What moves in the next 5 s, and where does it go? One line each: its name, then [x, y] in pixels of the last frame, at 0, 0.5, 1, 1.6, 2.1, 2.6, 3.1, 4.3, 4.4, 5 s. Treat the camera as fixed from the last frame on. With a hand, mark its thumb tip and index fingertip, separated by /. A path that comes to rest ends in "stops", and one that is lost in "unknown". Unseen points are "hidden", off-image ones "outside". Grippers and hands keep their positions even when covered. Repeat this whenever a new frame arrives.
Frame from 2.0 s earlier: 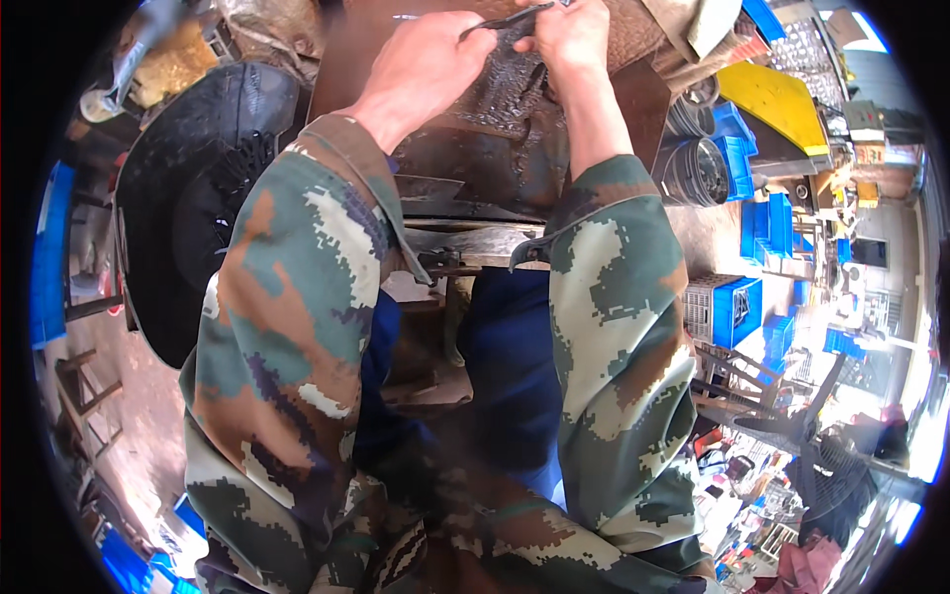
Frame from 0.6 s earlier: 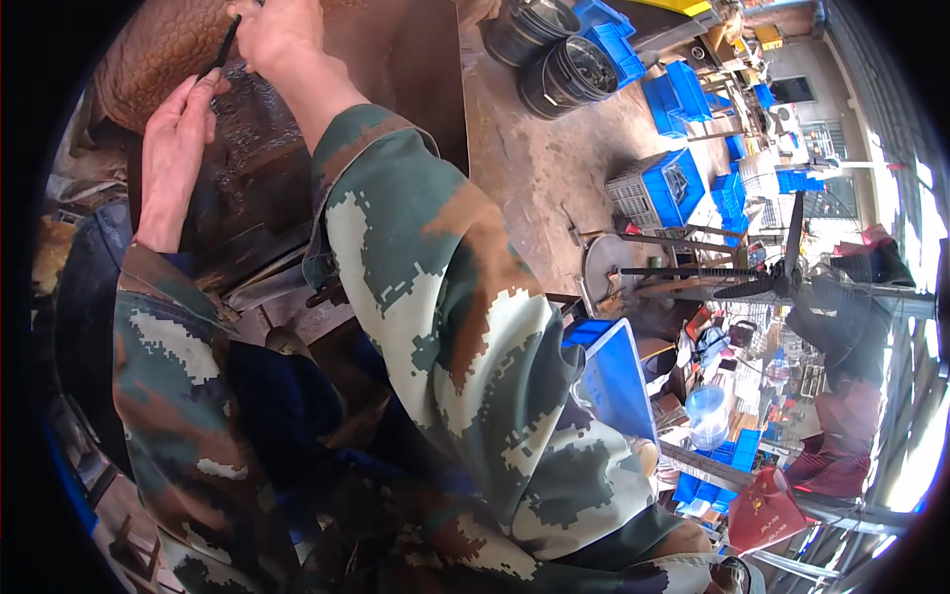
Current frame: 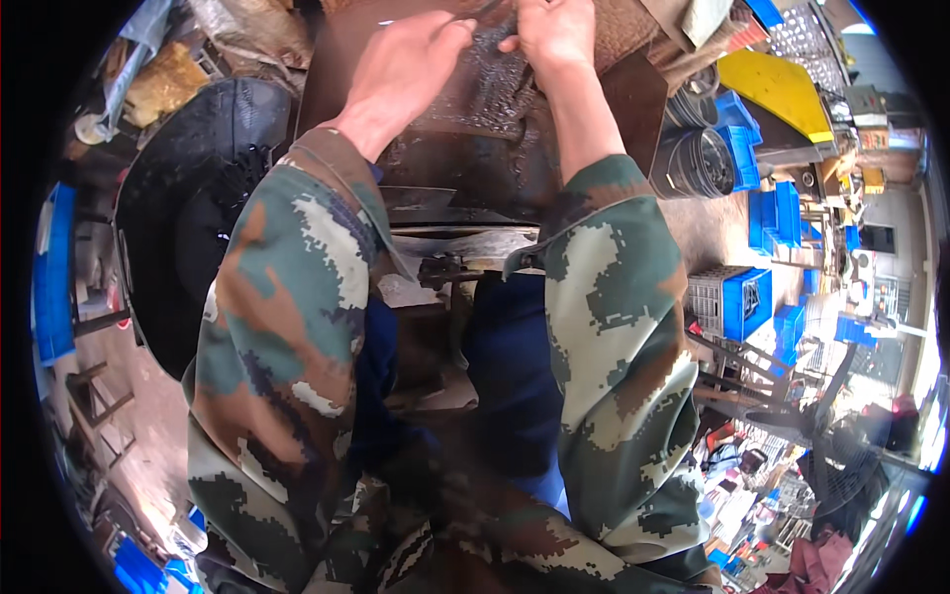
rusty hinged grinding jig with steel handle: [497, 82] [496, 79] [507, 68] [486, 194] [482, 200] [482, 200] [482, 200] [482, 200] [483, 197] [478, 135]
dark flat plier-half blank: [482, 13] [478, 8] [468, 0] [453, 60] [460, 79] [508, 63] [460, 105] hidden hidden hidden
dark flat plier-half blank: [387, 22] [385, 22] hidden hidden hidden [525, 91] [553, 116] hidden hidden hidden
plier-half blanks with shiny ground tips: hidden outside [561, 3] [563, 70] [562, 134] [583, 106] [603, 120] hidden hidden hidden
left hand: [467, 29]/[456, 39] [465, 24]/[457, 35] [452, 18]/[434, 17] [441, 75]/[421, 75] [430, 86]/[424, 86] [506, 81]/[505, 106] [430, 114]/[443, 115] [411, 91]/[407, 92] [407, 92]/[404, 93] [449, 40]/[458, 44]
right hand: outside outside outside [510, 258]/[488, 237] [525, 146]/[518, 140] [548, 80]/[541, 73] [568, 94]/[560, 94] [522, 242]/[514, 206] [512, 276]/[481, 244] [492, 173]/[507, 145]

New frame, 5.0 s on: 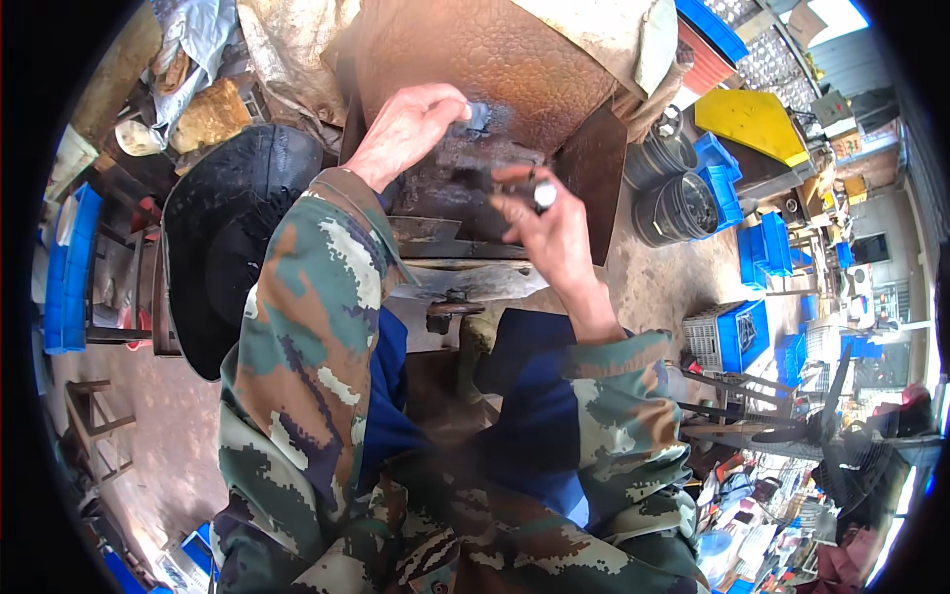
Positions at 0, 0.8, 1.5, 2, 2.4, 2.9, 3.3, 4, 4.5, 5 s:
rusty hinged grinding jig with steel handle: [478, 181] [482, 129] stops
dark flat plier-half blank: hidden [446, 96] [417, 94] stops
bunch of dark plier-half blanks: hidden hidden hidden hidden hidden hidden [267, 261] [245, 283] [264, 293] [254, 286]
left hand: [455, 108]/[461, 111] [437, 101]/[419, 115] [243, 250]/[246, 230] [278, 295]/[272, 281] [288, 291]/[278, 289] [284, 294]/[272, 289] [274, 276]/[263, 264] [233, 297]/[230, 286] [267, 323]/[265, 315] [237, 296]/[237, 299]
right hand: [489, 208]/[500, 188] [498, 59]/[502, 63] [503, 55]/[507, 56] stops

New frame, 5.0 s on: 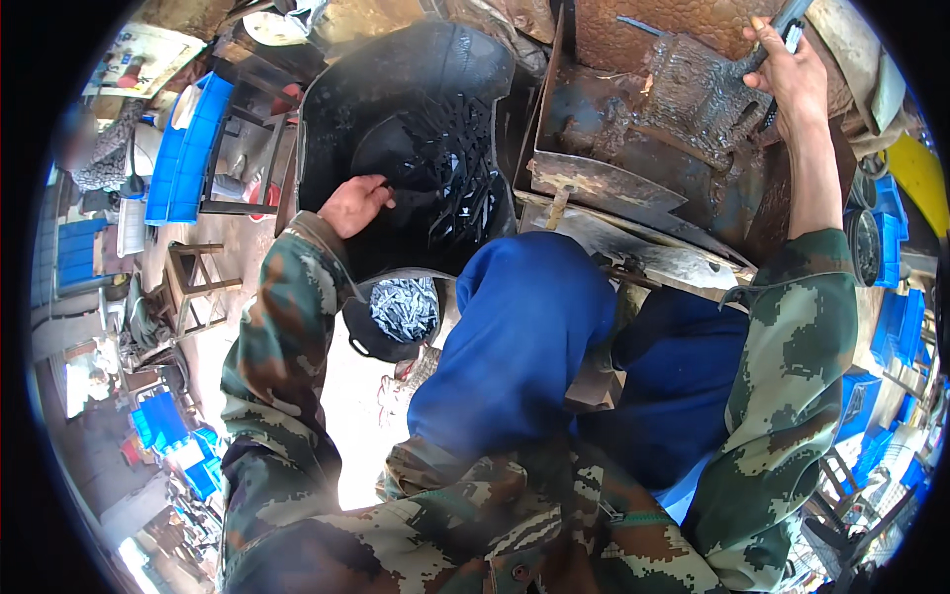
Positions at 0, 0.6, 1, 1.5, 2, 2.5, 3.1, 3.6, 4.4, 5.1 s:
rusty hinged grinding jig with steel handle: [718, 92] [719, 95] [718, 101] [670, 74] [686, 92] [679, 89] [795, 38] [710, 184] [705, 217] [705, 217]
dark flat plier-half blank: [644, 27] [645, 29] [648, 29] [638, 30] [652, 31] [656, 32] [651, 34] [683, 58] [738, 109] [772, 154]
plier-half blanks with shiny ground tips: [791, 40] [783, 40] [784, 43] hidden hidden hidden hidden hidden [796, 161] [813, 173]
bunch of dark plier-half blanks: [407, 189] [494, 109] [680, 56] [766, 50] [797, 60] [783, 50] [768, 54] [689, 57] [717, 86] [672, 107]
left hand: [385, 196]/[384, 199] [486, 132]/[492, 136] [669, 71]/[660, 94] [753, 71]/[756, 89] [786, 84]/[775, 85] [783, 75]/[768, 73] [762, 76]/[752, 65] [686, 77]/[672, 77] [717, 111]/[708, 123] [659, 109]/[655, 119]
right hand: [757, 21]/[755, 25] [748, 21]/[749, 23] [753, 24]/[753, 27] [747, 27]/[749, 29] [772, 39]/[773, 36] [775, 37]/[776, 37] [760, 47]/[763, 53] [695, 251]/[696, 224] [770, 142]/[761, 135] [794, 146]/[779, 142]

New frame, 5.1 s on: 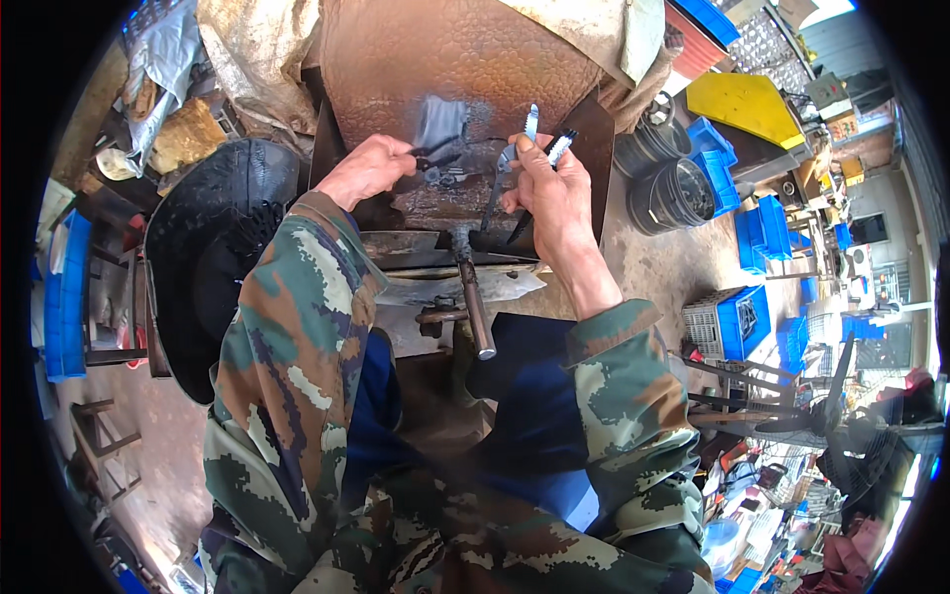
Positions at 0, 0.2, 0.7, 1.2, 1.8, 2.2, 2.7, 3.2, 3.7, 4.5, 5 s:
rusty hinged grinding jig with steel handle: [462, 238] [462, 238] [462, 238] [462, 238] [462, 238] [463, 228] [480, 159] [421, 147] [460, 123] [468, 128] [466, 128]
dark flat plier-half blank: [508, 157] [517, 160] [528, 161] [537, 173] hidden hidden hidden hidden hidden hidden hidden
plier-half blanks with shiny ground tips: [554, 153] [565, 155] [566, 181] [563, 194] [497, 265] [515, 192] [539, 100] [542, 45] [521, 45] [534, 50] [531, 50]
bunch of dark plier-half blanks: [427, 154] [437, 159] [438, 158] [444, 163] [408, 134] [422, 114] [465, 75] [479, 70] [235, 167] [233, 276] [238, 287]
dark flat plier-half blank: hidden hidden hidden hidden [431, 166] [417, 135] [400, 100] [419, 88] [401, 89] [414, 90] [412, 90]
left hand: [415, 162]/[416, 172] [419, 169]/[424, 170] [420, 168]/[432, 164] [423, 168]/[428, 163] [391, 143]/[386, 144] [404, 126]/[403, 132] [450, 90]/[453, 92] [463, 91]/[462, 98] [242, 180]/[241, 178] [242, 276]/[233, 286] [231, 282]/[232, 293]
right hand: [524, 140]/[515, 143] [538, 140]/[522, 148] [556, 142]/[537, 151] [567, 143]/[550, 151] [490, 271]/[480, 247] [495, 291]/[465, 267] [490, 94]/[497, 88] [498, 46]/[502, 50] [479, 44]/[488, 45] [486, 47]/[500, 46] [486, 47]/[497, 46]

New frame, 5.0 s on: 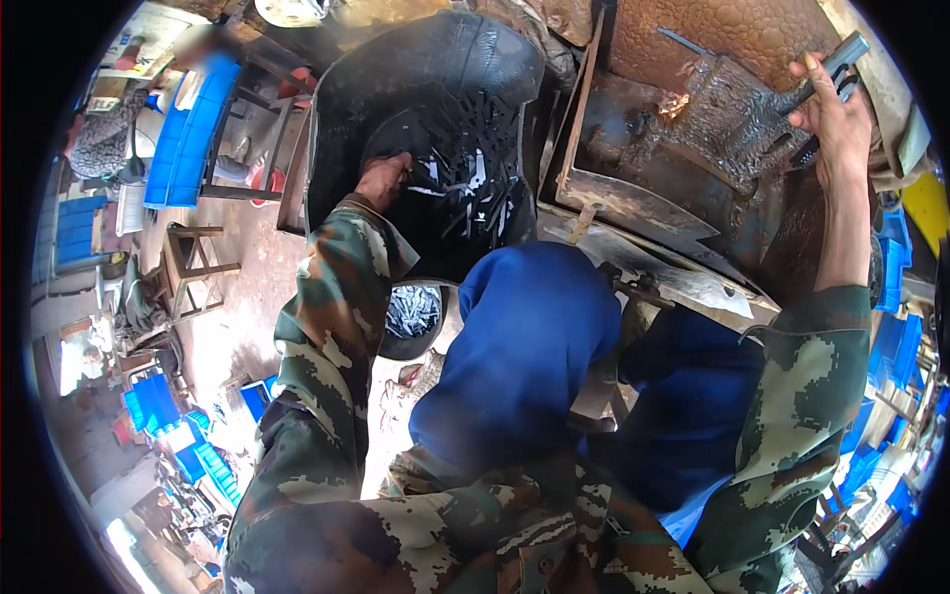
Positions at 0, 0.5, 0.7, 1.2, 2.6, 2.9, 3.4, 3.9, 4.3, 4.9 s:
bunch of dark plier-half blanks: [416, 168] [415, 179] [418, 172] [389, 130] [418, 172] [404, 170] [428, 166] [429, 161] [428, 164] [402, 162]
left hand: [408, 160]/[406, 172] [414, 166]/[408, 175] [416, 174]/[412, 182] [390, 144]/[383, 148] [422, 184]/[395, 173] [402, 176]/[390, 171] [435, 178]/[429, 156] [435, 176]/[413, 154] [437, 179]/[413, 164] [409, 178]/[392, 168]

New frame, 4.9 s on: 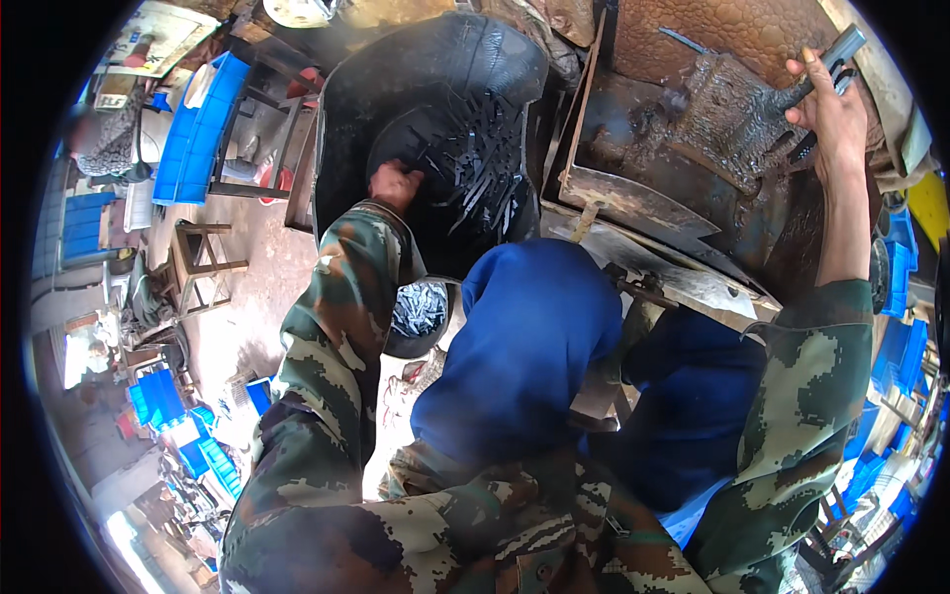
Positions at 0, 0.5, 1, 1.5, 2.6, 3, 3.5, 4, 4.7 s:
rusty hinged grinding jig with steel handle: [753, 117] [750, 117] [750, 114] [749, 111] [752, 115] [755, 114] [746, 120] [761, 128] [746, 220]
plier-half blanks with shiny ground tips: [840, 82] [838, 81] [838, 77] [835, 74] [837, 79] [835, 80] [825, 76] [830, 79] [758, 273]
bunch of dark plier-half blanks: [413, 160] [391, 140] [415, 149] [421, 166] [413, 133] [443, 90] outside [761, 29] [737, 45]
left hand: [420, 176]/[403, 166] [392, 155]/[375, 147] [419, 159]/[412, 157] [428, 172]/[421, 172] [409, 146]/[417, 147] [439, 118]/[446, 111] [705, 3]/[720, 16] [792, 59]/[774, 73] [755, 66]/[750, 73]
right hand: [809, 48]/[801, 56] [806, 51]/[796, 58] [800, 54]/[801, 57] [801, 44]/[793, 53] [805, 48]/[799, 57] [800, 50]/[801, 56] [798, 53]/[795, 58] [800, 53]/[799, 63] [724, 289]/[741, 256]

